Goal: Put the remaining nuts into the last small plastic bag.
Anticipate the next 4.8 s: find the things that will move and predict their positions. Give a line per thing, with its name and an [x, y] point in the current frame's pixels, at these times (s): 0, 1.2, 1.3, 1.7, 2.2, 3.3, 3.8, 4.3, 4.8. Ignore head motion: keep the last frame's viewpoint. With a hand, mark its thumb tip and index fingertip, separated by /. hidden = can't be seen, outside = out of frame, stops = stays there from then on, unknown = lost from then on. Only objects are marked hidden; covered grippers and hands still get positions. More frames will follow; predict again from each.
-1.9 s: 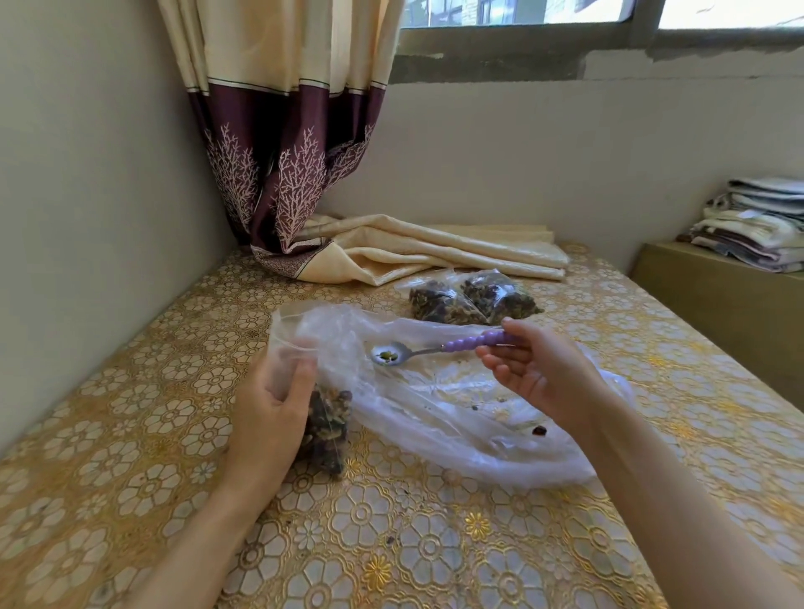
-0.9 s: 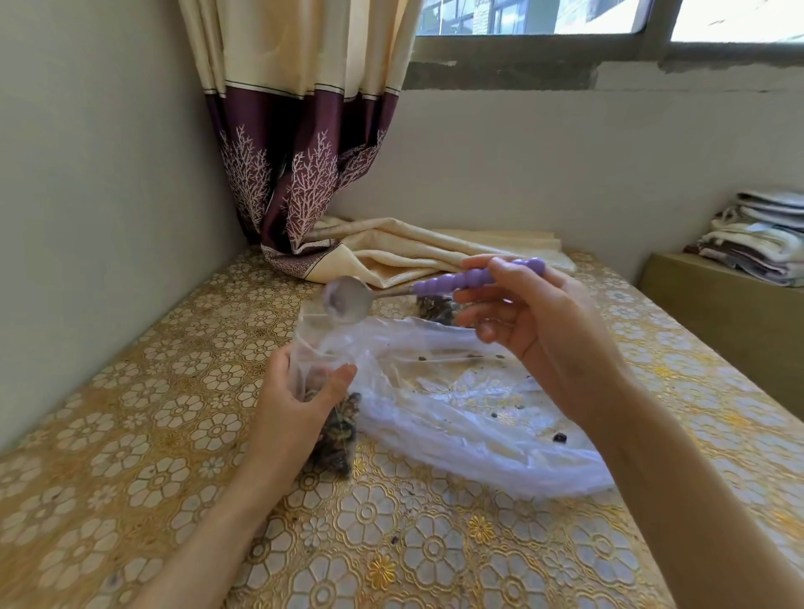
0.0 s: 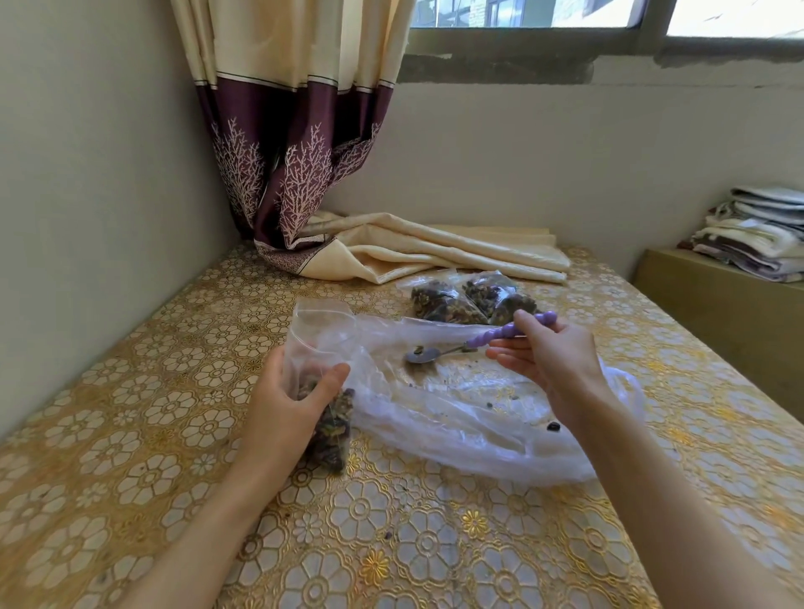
spoon with purple handle: [477, 340] [536, 339] [541, 337] [555, 339] [533, 337] [410, 299] [471, 278] [611, 353] [630, 346]
small zip bag of nuts: [322, 396] [323, 393] [324, 393] [324, 394] [322, 392] [325, 398] [325, 393] [360, 383] [458, 367]
left hand: [349, 372]/[330, 353] [350, 374]/[331, 358] [350, 373]/[331, 357] [352, 373]/[331, 350] [352, 374]/[330, 352] [351, 373]/[336, 361] [358, 376]/[326, 354] [383, 362]/[368, 360] [479, 341]/[472, 341]
right hand: [515, 315]/[501, 332] [579, 320]/[561, 334] [586, 321]/[567, 331] [606, 315]/[583, 331] [581, 331]/[559, 338] [465, 275]/[442, 283] [527, 250]/[507, 261] [670, 330]/[644, 339] [667, 327]/[650, 335]

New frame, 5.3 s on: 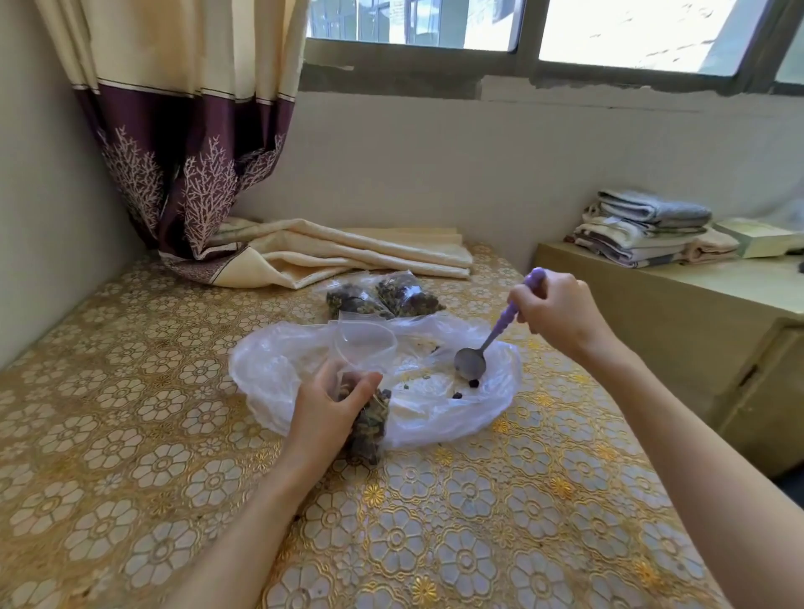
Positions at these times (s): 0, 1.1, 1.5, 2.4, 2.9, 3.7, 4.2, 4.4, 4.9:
spoon with purple handle: [499, 328] [490, 358] [486, 354] [428, 284] [472, 340] [465, 352] [438, 264] [426, 271] [468, 353]
left hand: [377, 372]/[368, 379] [384, 377]/[376, 369] [384, 379]/[374, 366] [383, 371]/[368, 375] [351, 355]/[365, 374] [344, 357]/[363, 374] [354, 361]/[367, 377] stops
right hand: [519, 290]/[516, 309] [514, 319]/[509, 335] [517, 323]/[508, 337] [482, 254]/[459, 262] [507, 310]/[497, 323] [504, 322]/[492, 336] [490, 234]/[470, 243] [483, 239]/[459, 242] [513, 321]/[491, 350]

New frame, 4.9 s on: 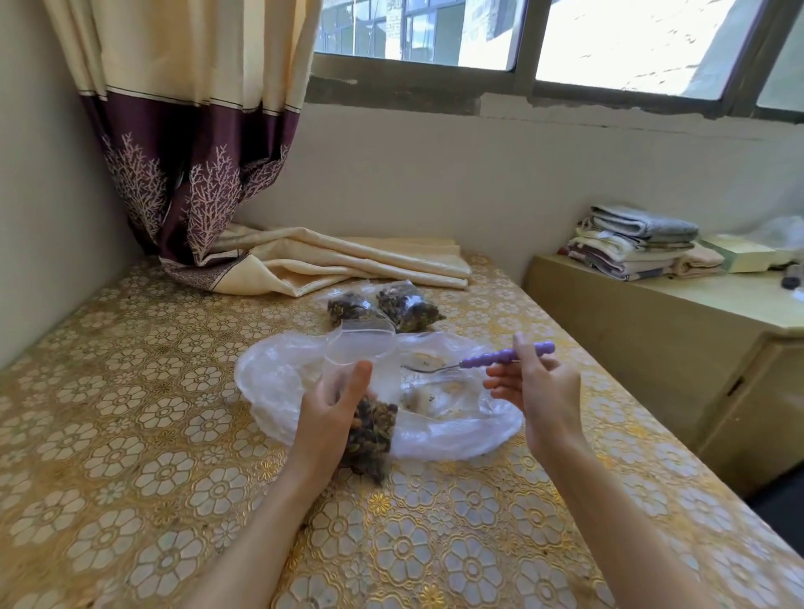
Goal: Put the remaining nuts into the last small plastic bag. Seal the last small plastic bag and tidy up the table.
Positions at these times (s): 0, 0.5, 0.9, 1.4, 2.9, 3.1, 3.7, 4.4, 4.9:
spoon with purple handle: [472, 363] [467, 375] [496, 373] [505, 376] [474, 328] [495, 341] [534, 371] [474, 334] [384, 419]
small zip bag of nuts: [367, 404] [369, 408] [373, 408] [375, 408] [376, 410] [379, 416] [394, 450] [257, 342] [221, 383]
large translucent plastic bag: [400, 394] [400, 394] [400, 394] [400, 394] [400, 394] [400, 394] [410, 403] [402, 413] [408, 419]
left hand: [367, 366]/[371, 396] [372, 370]/[358, 381] [375, 366]/[357, 387] [376, 374]/[351, 392] [379, 367]/[362, 390] [382, 378]/[364, 403] [408, 376]/[388, 423] [220, 276]/[260, 317] [194, 306]/[235, 355]
right hand: [517, 332]/[496, 361] [501, 352]/[474, 376] [522, 351]/[502, 371] [523, 361]/[512, 369] [520, 319]/[499, 324] [548, 323]/[523, 337] [562, 342]/[545, 367] [491, 274]/[481, 289] [283, 423]/[305, 422]

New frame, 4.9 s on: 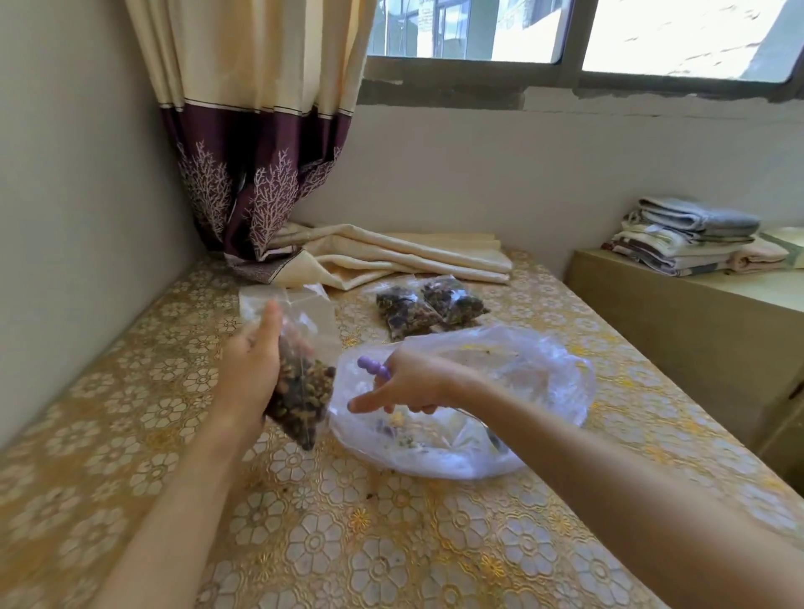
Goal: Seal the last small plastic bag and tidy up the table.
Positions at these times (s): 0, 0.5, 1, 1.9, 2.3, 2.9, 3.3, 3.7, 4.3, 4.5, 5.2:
spoon with purple handle: [440, 403] [425, 391] [444, 381] [464, 360] [582, 380] [693, 434] [650, 400] [650, 405] [641, 379] [666, 380] [610, 359]
small zip bag of nuts: [297, 365] [262, 387] [269, 398] [277, 394] stops
large translucent plastic bag: [462, 404] [452, 407] [457, 411] [478, 419] [478, 419] [505, 432] [512, 429] [519, 427] [494, 407] [498, 409] [492, 398]
left hand: [274, 297]/[307, 341] [237, 326]/[275, 361] [246, 335]/[273, 381] [269, 341]/[272, 348] [259, 324]/[219, 315] [391, 385]/[365, 336] [369, 375]/[380, 358] [396, 381]/[390, 343] [477, 438]/[487, 418] [475, 434]/[487, 420] [522, 420]/[554, 391]
right hand: [348, 404]/[368, 403] [384, 362]/[348, 339] [400, 343]/[404, 343] [431, 318]/[410, 319] [524, 337]/[519, 352] [581, 378]/[610, 408] [605, 378]/[578, 354] [600, 378]/[585, 369] [587, 355]/[565, 328] [606, 352]/[596, 352] [563, 347]/[554, 343]

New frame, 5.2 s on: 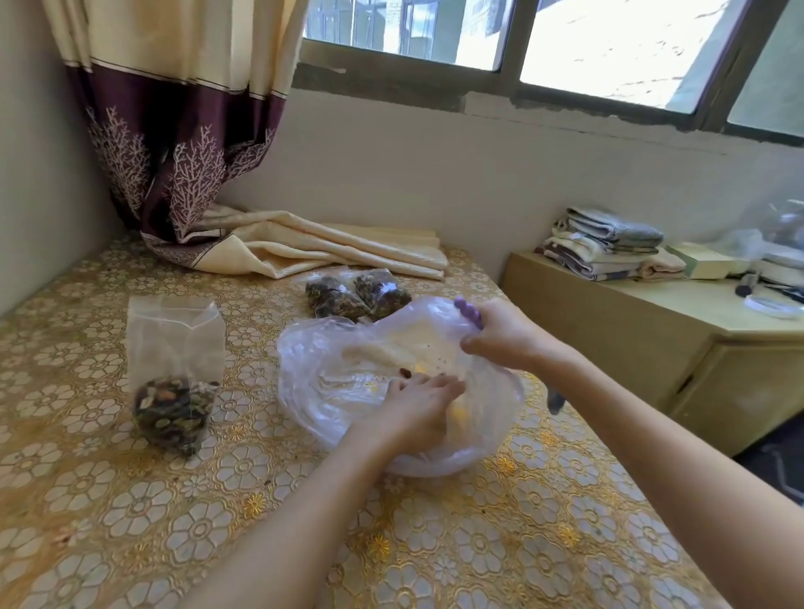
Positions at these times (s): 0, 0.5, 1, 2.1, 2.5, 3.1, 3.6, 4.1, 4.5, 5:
spoon with purple handle: [509, 350] [535, 359] [491, 332] [409, 329] [450, 345] [472, 374] [431, 366] [427, 364] [417, 317] [393, 304]
small zip bag of nuts: [176, 377] [176, 377] [176, 377] [176, 377] [199, 373] [273, 351] [281, 372] stops
large translucent plastic bag: [400, 385] [406, 389] [409, 371] [388, 397] stops
left hand: [432, 408]/[465, 381] [400, 478]/[406, 423] [401, 374]/[394, 395] [219, 379]/[115, 308] [243, 418]/[174, 324] [300, 385]/[257, 313] [304, 405]/[265, 337] [305, 409]/[272, 344] [305, 409]/[270, 350] [305, 408]/[271, 343]
right hand: [470, 339]/[460, 335] [492, 351]/[488, 332] [482, 362]/[482, 339] [462, 288]/[418, 330] [483, 324]/[455, 347] [503, 352]/[486, 373] [465, 346]/[438, 366] [455, 357]/[436, 367] [460, 306]/[430, 324] [435, 300]/[414, 301]

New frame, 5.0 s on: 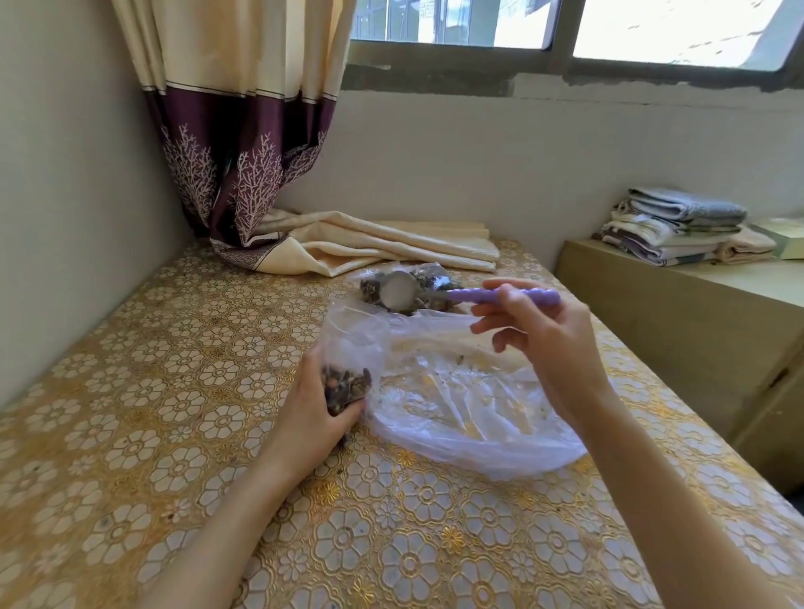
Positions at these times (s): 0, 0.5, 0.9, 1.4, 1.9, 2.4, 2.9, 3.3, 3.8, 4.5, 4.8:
spoon with purple handle: [462, 295] [516, 356] [511, 348] [508, 342] [502, 302] [459, 290] [511, 357] [499, 369] [509, 382] stops
small zip bag of nuts: [349, 370] [349, 371] [349, 369] [348, 370] [349, 371] [348, 373] [335, 378] [325, 366] [365, 378] [338, 377] [340, 375]
left hand: [370, 401]/[336, 338] [371, 402]/[335, 340] [369, 402]/[334, 341] [369, 401]/[335, 344] [370, 401]/[335, 344] [378, 403]/[332, 333] [352, 420]/[328, 343] [355, 405]/[342, 364] [404, 426]/[372, 347] [356, 436]/[356, 368] [349, 432]/[353, 375]
right hand: [502, 290]/[480, 292] [555, 324]/[533, 353] [546, 327]/[525, 348] [536, 336]/[517, 346] [551, 286]/[526, 303] [500, 289]/[484, 284] [544, 344]/[527, 358] [539, 366]/[543, 375] [375, 347]/[375, 339] [375, 325]/[372, 328] [379, 335]/[386, 332]

